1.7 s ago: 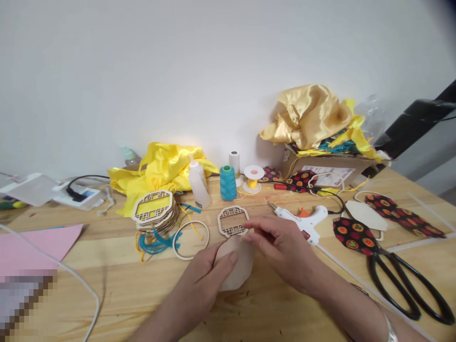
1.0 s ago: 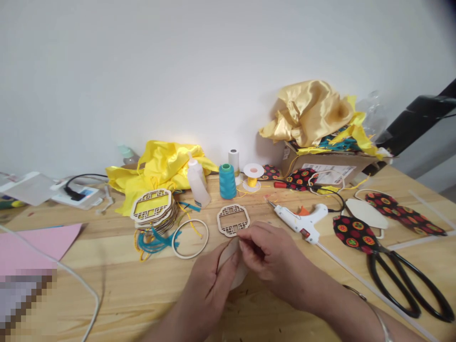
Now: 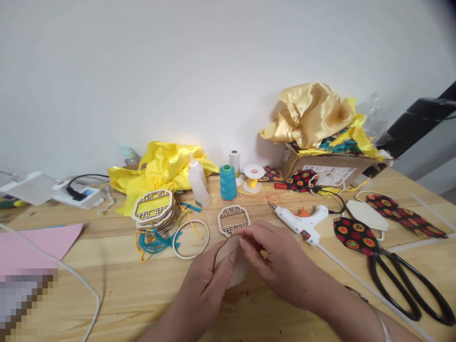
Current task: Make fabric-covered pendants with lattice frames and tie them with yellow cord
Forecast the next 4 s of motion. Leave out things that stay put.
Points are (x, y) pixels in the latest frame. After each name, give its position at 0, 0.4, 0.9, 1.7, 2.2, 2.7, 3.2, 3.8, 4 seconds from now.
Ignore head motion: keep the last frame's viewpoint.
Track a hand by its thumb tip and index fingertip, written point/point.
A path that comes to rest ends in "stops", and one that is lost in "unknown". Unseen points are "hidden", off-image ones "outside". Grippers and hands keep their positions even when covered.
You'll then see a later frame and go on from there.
plain octagonal wooden panel: (232, 261) (231, 263) (232, 261) (222, 231) stops
left hand: (238, 252)/(246, 235) (240, 256)/(251, 238) (238, 250)/(243, 234) (228, 241)/(233, 222) (229, 239)/(233, 218) (236, 243)/(240, 229) (230, 240)/(236, 230) (234, 244)/(238, 231) (234, 245)/(241, 236)
right hand: (244, 242)/(237, 243) (245, 249)/(237, 251) (251, 237)/(237, 230) (239, 231)/(240, 243) (246, 240)/(243, 239) (248, 242)/(243, 248) (245, 235)/(241, 242) (254, 246)/(243, 247) (257, 245)/(244, 246)

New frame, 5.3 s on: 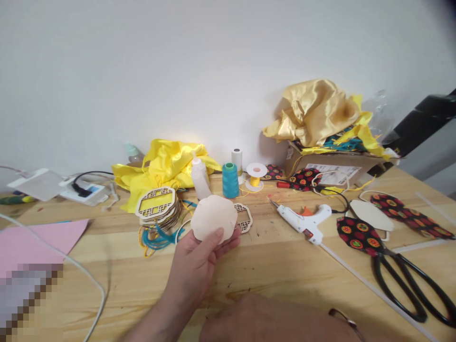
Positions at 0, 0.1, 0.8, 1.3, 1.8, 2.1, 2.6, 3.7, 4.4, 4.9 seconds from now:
plain octagonal wooden panel: (214, 220) (216, 221) (223, 227) (223, 230) (228, 234) (236, 243) (239, 259) (242, 254) (242, 256) (232, 239)
left hand: (225, 226)/(220, 206) (226, 228)/(222, 208) (235, 237)/(237, 224) (237, 243)/(241, 233) (236, 244)/(239, 236) (233, 247)/(241, 225) (241, 247)/(250, 236) (244, 257)/(247, 221) (243, 254)/(249, 223) (230, 229)/(231, 213)
right hand: (224, 328)/(215, 306) outside (253, 236)/(246, 237) (250, 241)/(246, 242) (251, 236)/(245, 246) (246, 232)/(241, 239) (252, 237)/(247, 237) (258, 250)/(248, 252) (252, 240)/(256, 254) outside

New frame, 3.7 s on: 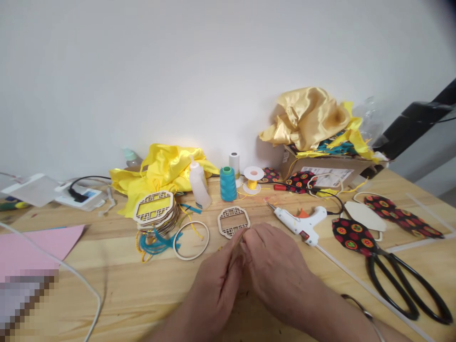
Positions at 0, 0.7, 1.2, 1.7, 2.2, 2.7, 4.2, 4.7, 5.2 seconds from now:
plain octagonal wooden panel: (239, 256) (240, 258) (230, 241) (225, 232) (230, 232) (226, 229) (222, 226) (227, 230) (229, 233)
left hand: (241, 259)/(244, 223) (241, 256)/(246, 226) (228, 232)/(229, 216) (220, 228)/(219, 210) (233, 238)/(242, 227) (231, 236)/(240, 224) (225, 233)/(223, 212) (231, 238)/(240, 229) (230, 241)/(238, 232)
right hand: (256, 253)/(246, 254) (249, 242)/(253, 256) outside (239, 255)/(249, 277) (249, 227)/(249, 237) (251, 249)/(243, 242) unknown

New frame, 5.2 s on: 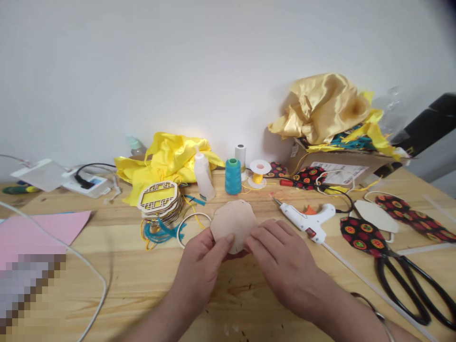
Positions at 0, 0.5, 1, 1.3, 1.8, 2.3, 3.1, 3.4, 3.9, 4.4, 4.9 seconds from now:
plain octagonal wooden panel: (234, 226) (233, 225) (235, 224) (233, 224) (232, 225) (233, 223) (193, 201) (197, 203) (239, 235) (239, 244) (238, 255)
left hand: (235, 234)/(243, 225) (236, 233)/(242, 217) (246, 238)/(246, 218) (243, 238)/(245, 219) (244, 239)/(247, 222) (241, 236)/(241, 215) (201, 212)/(194, 187) (205, 215)/(198, 189) (231, 227)/(238, 224) (239, 237)/(243, 229) (245, 252)/(248, 246)
right hand: (254, 250)/(248, 251) (254, 245)/(249, 245) (257, 246)/(251, 246) (258, 252)/(249, 250) (257, 252)/(247, 248) (270, 210)/(268, 220) unknown

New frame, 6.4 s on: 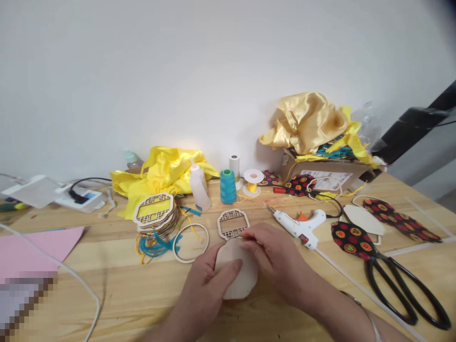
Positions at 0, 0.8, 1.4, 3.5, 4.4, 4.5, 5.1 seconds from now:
plain octagonal wooden panel: (237, 269) (236, 267) (236, 271) (208, 234) (242, 268) stops
left hand: (244, 258)/(246, 244) (243, 257)/(244, 248) (245, 259)/(249, 248) (193, 223)/(199, 209) (219, 233)/(218, 221) (233, 250)/(226, 224) (244, 286)/(238, 236)
right hand: (248, 238)/(241, 240) (250, 240)/(242, 241) (250, 253)/(242, 251) (230, 303)/(224, 278) (255, 247)/(257, 259) (256, 248)/(255, 253) (256, 238)/(256, 248)

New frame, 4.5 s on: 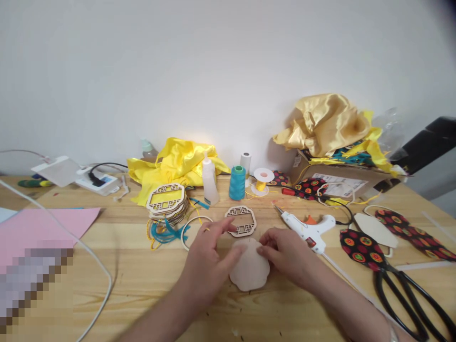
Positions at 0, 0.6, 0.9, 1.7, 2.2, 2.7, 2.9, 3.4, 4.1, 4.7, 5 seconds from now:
translucent glue squeeze bottle: (209, 182) (209, 182) (209, 182) (246, 231) (260, 239) (279, 224) (277, 229) (267, 233) (275, 229) (267, 236) (269, 233)
left hand: (241, 244)/(235, 218) (249, 280)/(245, 231) (224, 241)/(226, 237) (244, 251)/(241, 226) (247, 279)/(250, 260) (245, 297)/(241, 226) (242, 290)/(242, 223) (244, 286)/(238, 218) stops
right hand: (262, 245)/(261, 250) (263, 235)/(263, 245) (227, 208)/(220, 195) (242, 237)/(242, 234) (263, 256)/(247, 240) (269, 230)/(274, 231) (263, 237)/(269, 234) (252, 244)/(257, 235) (260, 235)/(266, 233) (252, 244)/(260, 236) (254, 240)/(262, 236)

